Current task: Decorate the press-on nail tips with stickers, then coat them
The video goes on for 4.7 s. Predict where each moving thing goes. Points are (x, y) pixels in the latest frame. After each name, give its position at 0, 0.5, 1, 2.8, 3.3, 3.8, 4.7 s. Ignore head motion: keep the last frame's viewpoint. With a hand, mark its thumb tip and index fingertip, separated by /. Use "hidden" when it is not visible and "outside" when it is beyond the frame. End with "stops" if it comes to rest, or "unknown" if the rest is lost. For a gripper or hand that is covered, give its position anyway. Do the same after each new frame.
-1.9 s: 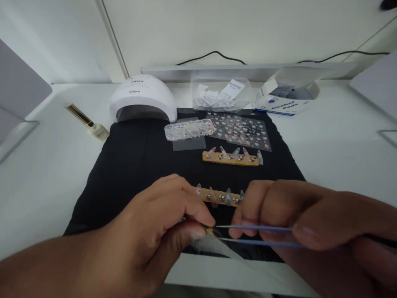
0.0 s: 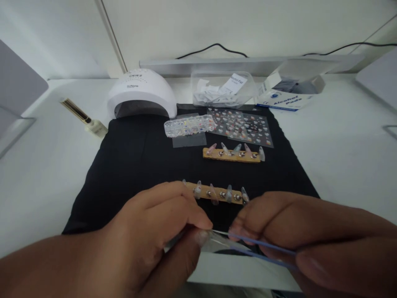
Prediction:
clear sheet of gold stickers: (214, 257) (211, 261) (209, 263) (201, 272) (201, 269) (192, 230) (215, 263)
small gold sticker: hidden hidden hidden (204, 238) (203, 221) (201, 205) (206, 206)
left hand: (201, 225)/(206, 241) (194, 223)/(199, 246) (201, 224)/(203, 235) (194, 214)/(211, 210) (195, 214)/(207, 221) (189, 199)/(198, 205) (188, 208)/(220, 198)

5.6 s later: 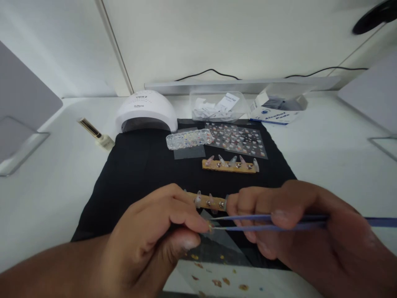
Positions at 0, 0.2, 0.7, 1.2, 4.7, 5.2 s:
blue tweezers: (301, 222) (303, 220) (300, 219) (301, 217) hidden (281, 258)
clear sheet of gold stickers: (214, 265) (216, 267) (216, 267) (219, 273) (217, 265) (215, 263)
small gold sticker: (210, 229) (212, 233) (212, 235) (215, 249) (212, 237) (212, 240)
left hand: (202, 237)/(216, 235) (208, 245)/(219, 244) (204, 249)/(218, 243) (201, 250)/(221, 235) (208, 238)/(221, 232) (207, 238)/(221, 236)

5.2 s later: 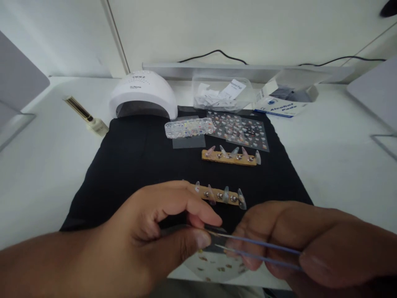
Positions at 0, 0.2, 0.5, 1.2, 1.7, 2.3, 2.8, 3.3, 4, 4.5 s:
blue tweezers: (295, 259) (289, 257) (287, 257) (289, 250) (284, 251) (306, 188) (267, 228) (263, 222) (269, 217) (320, 158)
clear sheet of gold stickers: (216, 258) (214, 256) (214, 251) (209, 262) (209, 261) (214, 246) (209, 244) (207, 246) (205, 236) (244, 182)
small gold sticker: (213, 233) (212, 233) (211, 231) (209, 225) hidden hidden hidden (199, 204) (197, 188) (183, 169)
left hand: (208, 232)/(224, 230) (207, 230)/(221, 230) (206, 227)/(219, 229) (206, 222)/(207, 220) (206, 227)/(200, 236) (210, 206)/(196, 215) (207, 198)/(200, 209) (205, 192)/(204, 208) (193, 181)/(200, 188) (149, 155)/(150, 137)

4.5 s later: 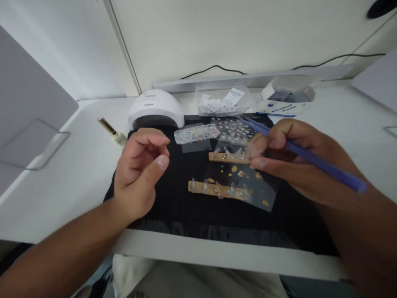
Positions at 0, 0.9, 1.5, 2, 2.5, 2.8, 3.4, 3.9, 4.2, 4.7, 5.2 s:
blue tweezers: (301, 152) (361, 131) outside (309, 171) (315, 174) (299, 170) (263, 147) (219, 162) (219, 162) (226, 160) (251, 148)
clear sheet of gold stickers: (242, 175) (272, 174) (291, 174) stops
small gold sticker: (193, 166) (176, 145) (201, 155) (218, 176) (220, 182) (219, 177) (213, 162) hidden hidden hidden (193, 179)
wooden stand with nail tips: (220, 191) (220, 191) (220, 191) (220, 191) (220, 191) (220, 191) (220, 191) (220, 191) (220, 191) (210, 189) (219, 192)
left hand: (169, 156)/(170, 144) (169, 158)/(175, 145) (165, 179)/(200, 153) (175, 234)/(218, 174) (178, 241)/(219, 180) (182, 228)/(221, 176) (180, 183)/(184, 173) (191, 199)/(192, 185) (189, 190)/(192, 180) (193, 178)/(193, 179) (188, 177)/(190, 181)

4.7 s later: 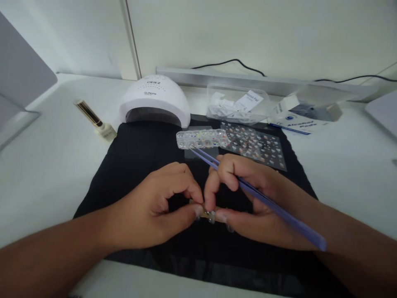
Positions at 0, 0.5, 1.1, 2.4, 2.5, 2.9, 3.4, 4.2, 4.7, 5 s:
blue tweezers: (256, 195) (314, 195) (389, 208) (326, 205) stops
small gold sticker: hidden (202, 213) (198, 196) (217, 207) (216, 205) (219, 206) (217, 203) (200, 205) (200, 213) (201, 217)
wooden stand with nail tips: (216, 216) (223, 217) (223, 217) (223, 217) (223, 217) (223, 217) (223, 217) (211, 211) (223, 211) (224, 214)
left hand: (198, 204)/(200, 208) (195, 208)/(198, 215) (194, 201)/(189, 199) (204, 216)/(211, 208) (204, 214)/(214, 207) (205, 217)/(217, 209) (202, 215)/(216, 207) (188, 213)/(190, 203) (195, 219)/(187, 212) (198, 224)/(190, 215)
right hand: (218, 205)/(240, 193) (252, 192)/(291, 200) (355, 197)/(333, 190) (227, 206)/(221, 208) (224, 209)/(221, 213) (220, 202)/(228, 211) (216, 203)/(225, 213) (207, 200)/(209, 214) (208, 202)/(213, 219) (209, 205)/(210, 228)

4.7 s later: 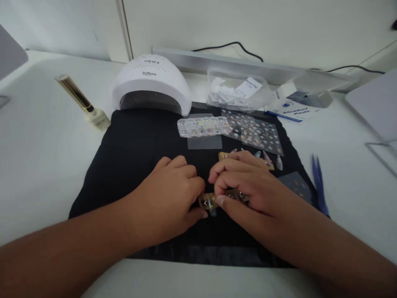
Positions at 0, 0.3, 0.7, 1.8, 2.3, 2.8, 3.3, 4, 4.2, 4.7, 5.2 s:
small gold sticker: (212, 201) (214, 204) (213, 205) (213, 207) (213, 207) (213, 208) (213, 208) (211, 209) (211, 211) (211, 211) (213, 207)
left hand: (203, 208)/(194, 201) (206, 212)/(197, 204) (205, 212)/(197, 203) (205, 211)/(198, 202) (205, 210)/(198, 202) (205, 212)/(196, 204) (205, 210)/(196, 204) (201, 213)/(197, 208) (200, 210)/(199, 210) (201, 211)/(199, 208) (203, 211)/(197, 204)
right hand: (219, 189)/(225, 206) (222, 193)/(223, 215) (216, 191)/(213, 211) (211, 189)/(212, 210) (211, 189)/(214, 209) (211, 190)/(213, 209) (211, 191)/(212, 208) (253, 184)/(255, 202) (266, 187)/(267, 203) (258, 187)/(266, 207) (220, 197)/(226, 217)

